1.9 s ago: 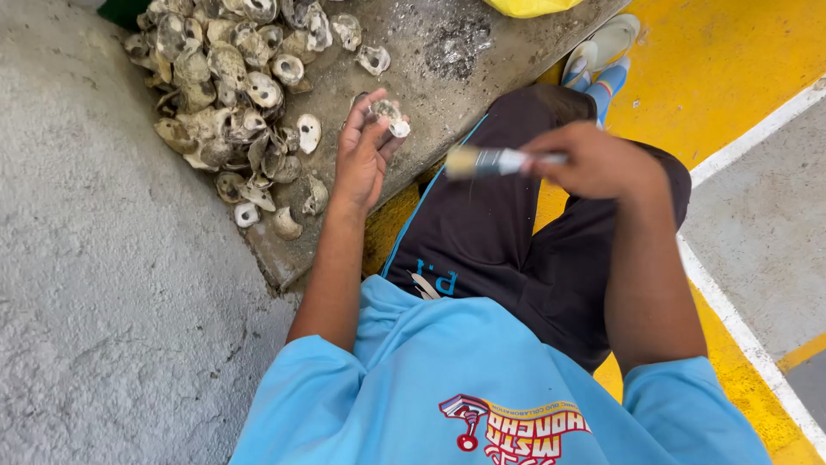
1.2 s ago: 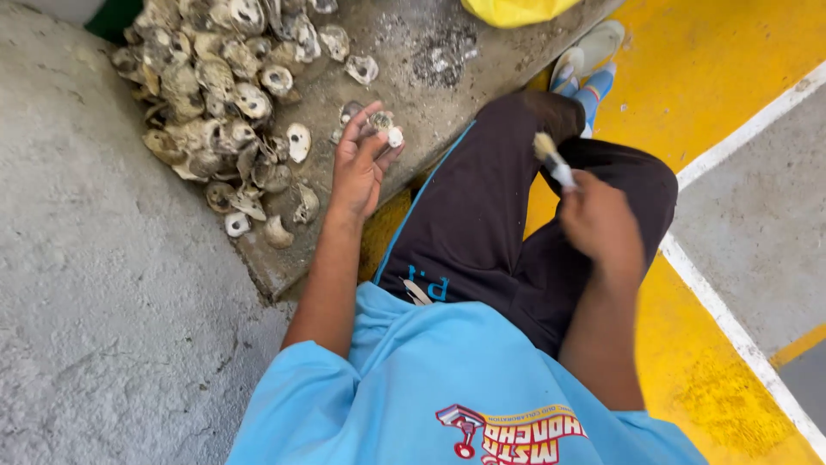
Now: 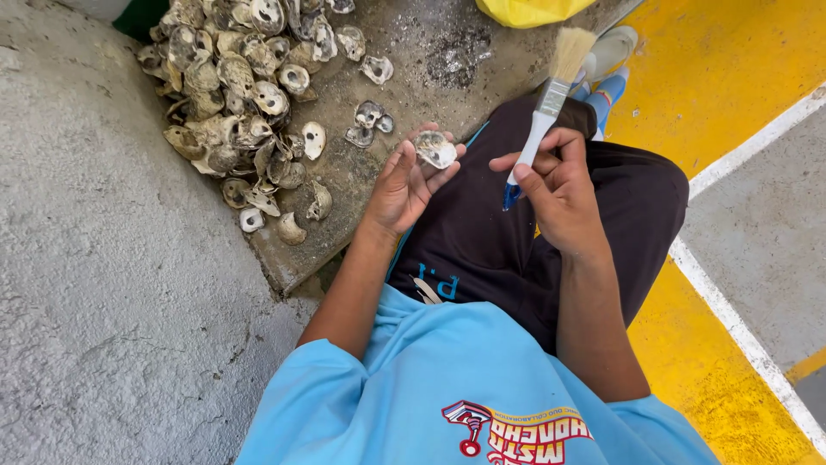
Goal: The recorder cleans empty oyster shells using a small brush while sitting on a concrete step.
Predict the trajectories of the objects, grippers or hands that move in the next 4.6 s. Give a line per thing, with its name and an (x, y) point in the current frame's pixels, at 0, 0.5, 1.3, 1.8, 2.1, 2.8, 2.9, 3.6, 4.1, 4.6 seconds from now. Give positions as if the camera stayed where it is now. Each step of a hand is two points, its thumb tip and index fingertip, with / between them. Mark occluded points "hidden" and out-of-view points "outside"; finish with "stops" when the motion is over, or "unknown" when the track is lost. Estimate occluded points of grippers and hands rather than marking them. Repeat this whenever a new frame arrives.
small paintbrush with white and blue handle: (542, 120) (535, 160) (542, 186) (560, 179) (503, 165) (538, 162) (513, 158) (505, 148) (492, 145) (473, 147)
grey-white oyster shell: (435, 149) (453, 151) (441, 144) (445, 143) (444, 153) (440, 151) (431, 147) (409, 134) (424, 143) (400, 139)
left hand: (406, 141)/(434, 127) (423, 147)/(456, 127) (413, 145)/(444, 122) (423, 143)/(448, 118) (429, 157)/(452, 128) (410, 137)/(448, 122) (401, 134)/(442, 121) (375, 124)/(409, 115) (389, 128)/(421, 118) (370, 122)/(403, 121)
right hand: (524, 161)/(530, 145) (497, 146)/(528, 137) (486, 160)/(507, 154) (495, 158)/(515, 150) (480, 155)/(491, 145) (462, 147)/(471, 137) (464, 155)/(474, 141) (525, 177)/(503, 153) (486, 167)/(486, 147) (477, 169)/(466, 162)

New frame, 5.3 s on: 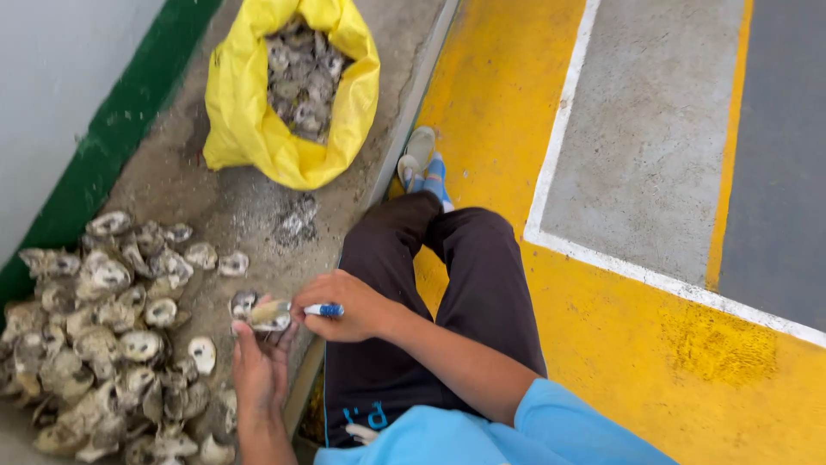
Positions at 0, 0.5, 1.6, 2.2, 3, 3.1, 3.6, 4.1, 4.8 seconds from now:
small paintbrush with white and blue handle: (298, 310) (296, 309) (355, 250) (342, 253) (299, 293) (299, 296) (302, 304) (329, 254) (321, 253)
grey-white oyster shell: (270, 319) (263, 312) (265, 309) (263, 307) (268, 315) (269, 316) (268, 320) (280, 312) (288, 319)
left hand: (234, 323)/(266, 301) (231, 322)/(261, 297) (233, 320)/(258, 294) (237, 319)/(253, 296) (231, 328)/(263, 299) (229, 327)/(262, 296) (230, 330)/(259, 299) (271, 330)/(262, 296) (292, 317)/(282, 298)
right hand: (308, 322)/(299, 320) (306, 322)/(294, 317) (358, 264)/(354, 263) (343, 277)/(339, 274) (311, 301)/(298, 302) (316, 305)/(304, 305) (312, 311)/(302, 309) (329, 275)/(317, 260) (332, 284)/(316, 266)

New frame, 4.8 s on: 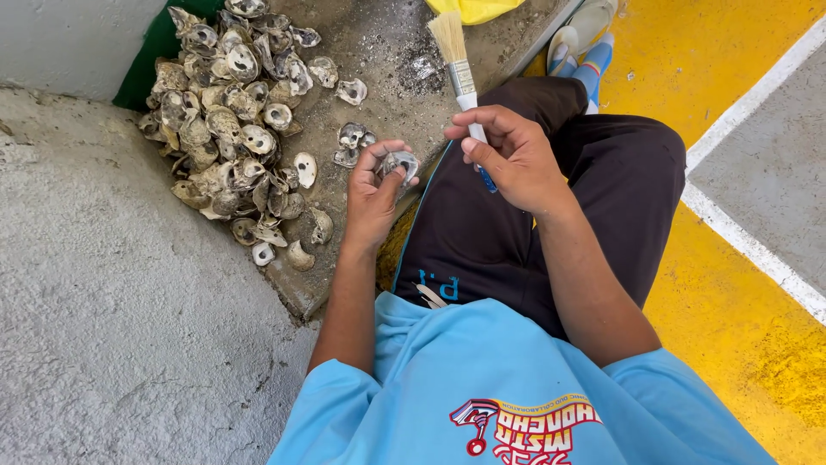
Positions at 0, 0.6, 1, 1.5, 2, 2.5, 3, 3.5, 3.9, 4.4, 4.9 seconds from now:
small paintbrush with white and blue handle: (469, 105) (462, 117) (458, 123) (462, 124) (461, 125) (457, 131) (447, 139) (442, 147) (441, 141) (474, 112) (468, 135)
grey-white oyster shell: (399, 167) (401, 165) (402, 167) (402, 163) (402, 160) (401, 161) (402, 166) (418, 163) (409, 166) (406, 154) (409, 153)
left hand: (404, 167)/(400, 141) (399, 164)/(404, 140) (401, 161)/(409, 148) (400, 170)/(408, 138) (405, 162)/(406, 134) (402, 165)/(401, 133) (404, 158)/(404, 139) (421, 178)/(411, 131) (422, 182)/(413, 131) (413, 172)/(395, 131) (416, 170)/(395, 128)
right hand: (466, 147)/(455, 118) (460, 150)/(455, 109) (459, 156)/(454, 120) (461, 153)/(457, 129) (460, 154)/(456, 132) (457, 157)/(452, 135) (448, 166)/(443, 144) (420, 168)/(427, 140) (424, 159)/(426, 138) (443, 135)/(444, 115) (445, 143)/(448, 129)

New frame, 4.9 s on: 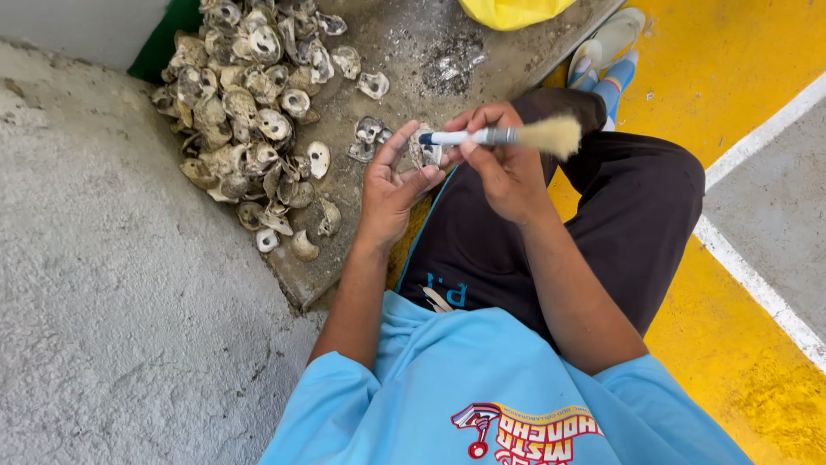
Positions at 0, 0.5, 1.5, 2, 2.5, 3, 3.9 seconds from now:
small paintbrush with white and blue handle: (490, 136) (506, 155) (557, 170) (509, 154) (469, 162) (457, 139) (558, 136)
right hand: (466, 142)/(470, 128) (461, 163)/(474, 148) (479, 156)/(498, 147) (454, 164)/(464, 151) (450, 168)/(462, 151) (456, 168)/(462, 151) (505, 170)/(510, 159)

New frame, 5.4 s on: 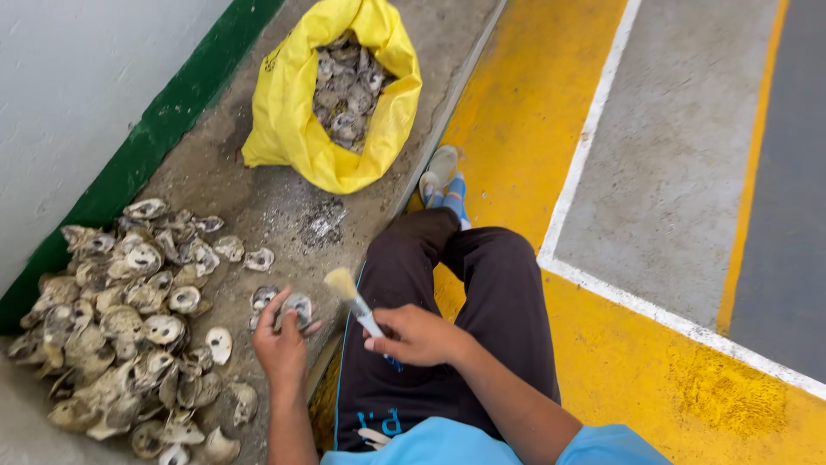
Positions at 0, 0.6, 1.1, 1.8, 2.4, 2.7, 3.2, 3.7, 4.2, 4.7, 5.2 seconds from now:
small paintbrush with white and blue handle: (366, 320) (374, 344) (377, 339) (376, 305) (371, 304) (339, 324) (310, 343) (325, 316) (336, 309) (332, 316) (333, 303)
grey-white oyster shell: (294, 311) (288, 297) (276, 280) (290, 308) (302, 313) (306, 314) (283, 304) (287, 304) (291, 299) (287, 305) (288, 306)
left hand: (293, 307)/(292, 288) (283, 304)/(271, 275) (275, 297)/(258, 264) (273, 328)/(285, 281) (283, 322)/(300, 285) (278, 326)/(302, 283) (251, 323)/(278, 279) (266, 320)/(282, 280) stops
right hand: (368, 345)/(370, 335) (370, 370)/(365, 362) (379, 354)/(373, 319) (404, 299)/(371, 300) (370, 317)/(364, 303) (337, 333)/(334, 324) (306, 353)/(290, 344) (322, 325)/(309, 315) (324, 319)/(316, 309) (321, 332)/(311, 323) (325, 321)/(314, 313)

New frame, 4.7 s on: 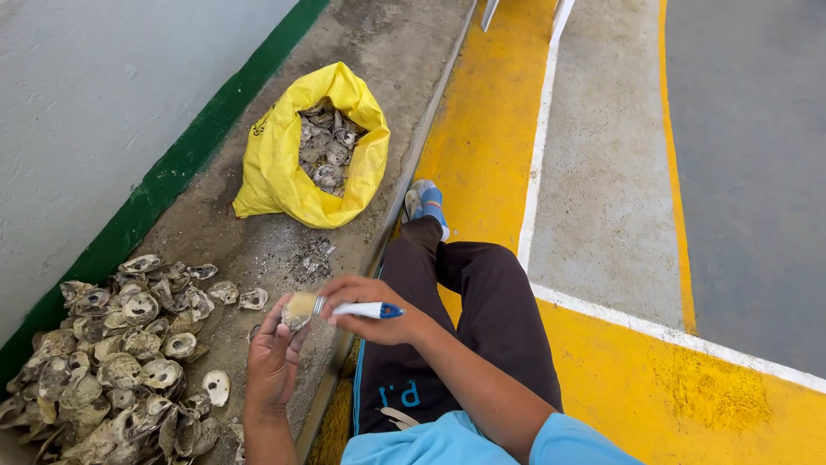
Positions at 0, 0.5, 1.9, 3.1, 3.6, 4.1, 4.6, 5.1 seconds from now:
small paintbrush with white and blue handle: (341, 309) (342, 297) (355, 305) (354, 318) (350, 319) (364, 303) (368, 295) (362, 311)
grey-white oyster shell: (296, 315) (296, 315) (317, 318) stops
left hand: (285, 324)/(291, 296) (284, 327)/(289, 296) (304, 333)/(310, 295) (292, 311)/(326, 313) (299, 313)/(329, 314) (292, 314)/(323, 304) (288, 319)/(320, 306) (297, 330)/(318, 300)
right hand: (332, 323)/(323, 316) (335, 314)/(326, 306) (346, 319)/(338, 312) (360, 329)/(340, 331) (355, 327)/(339, 327) (345, 317)/(340, 308) (350, 308)/(347, 299) (355, 317)/(346, 310)

